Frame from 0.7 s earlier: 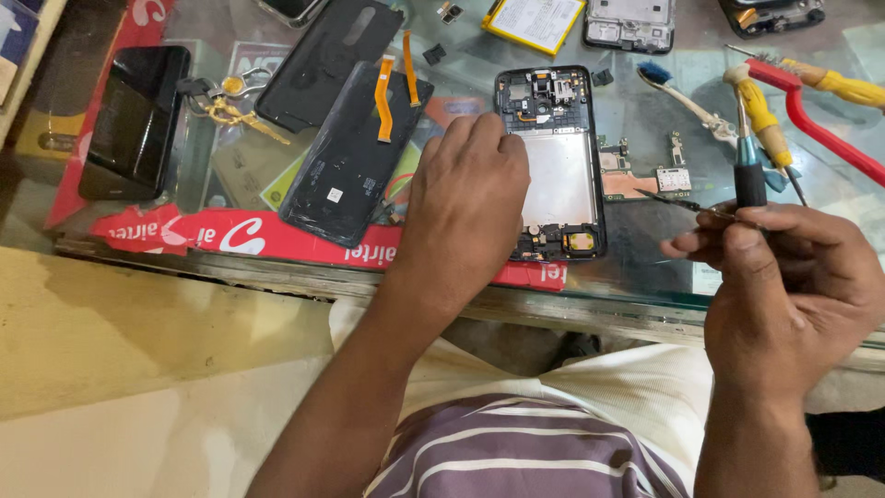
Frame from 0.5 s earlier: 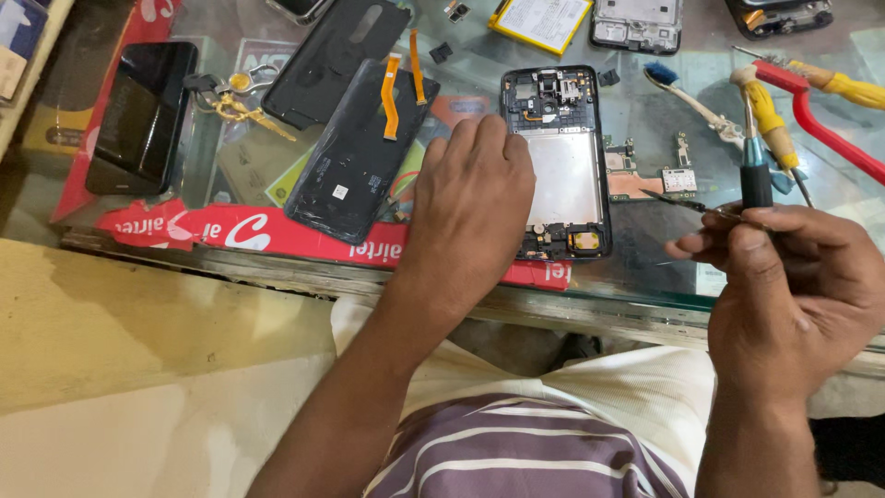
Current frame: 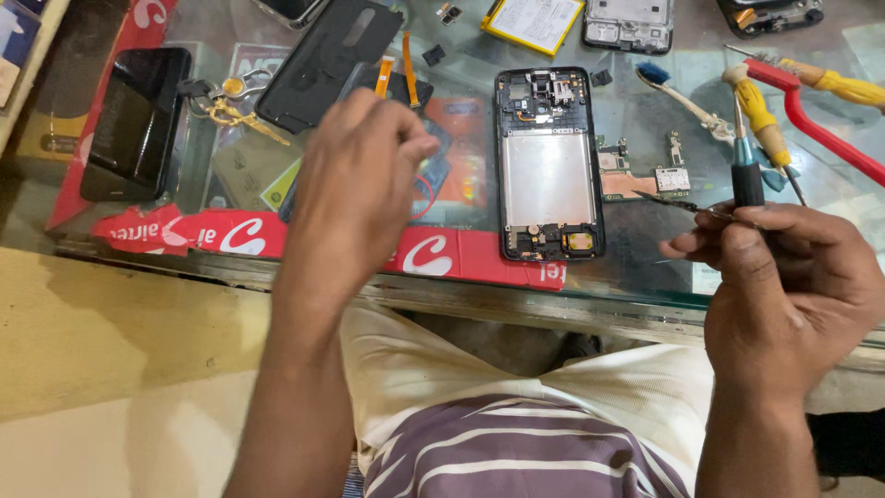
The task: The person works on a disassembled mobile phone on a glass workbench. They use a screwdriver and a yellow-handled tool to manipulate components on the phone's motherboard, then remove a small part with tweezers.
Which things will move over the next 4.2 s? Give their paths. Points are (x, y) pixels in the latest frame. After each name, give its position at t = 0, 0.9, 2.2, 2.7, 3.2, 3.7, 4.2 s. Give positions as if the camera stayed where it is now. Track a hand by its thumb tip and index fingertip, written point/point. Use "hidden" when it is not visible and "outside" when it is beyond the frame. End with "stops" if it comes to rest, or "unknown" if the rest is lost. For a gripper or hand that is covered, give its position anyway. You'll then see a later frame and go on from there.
tweezers with black and teal handle: (747, 169) (678, 197) (630, 193) (618, 203) stops
small green circuit board: (683, 206) (641, 233) (555, 233) (558, 239) (552, 238) (561, 239) (560, 239)
left hand: (431, 145)/(411, 144) (514, 229)/(502, 194) (510, 223)/(516, 214) (518, 229)/(518, 216) (551, 274)/(538, 238) (574, 303)/(560, 241) (569, 300)/(561, 247)
right hand: (747, 224)/(750, 222) (699, 241)/(702, 235) (617, 252)/(625, 215) (600, 265)/(612, 218) (600, 265)/(615, 222) stops

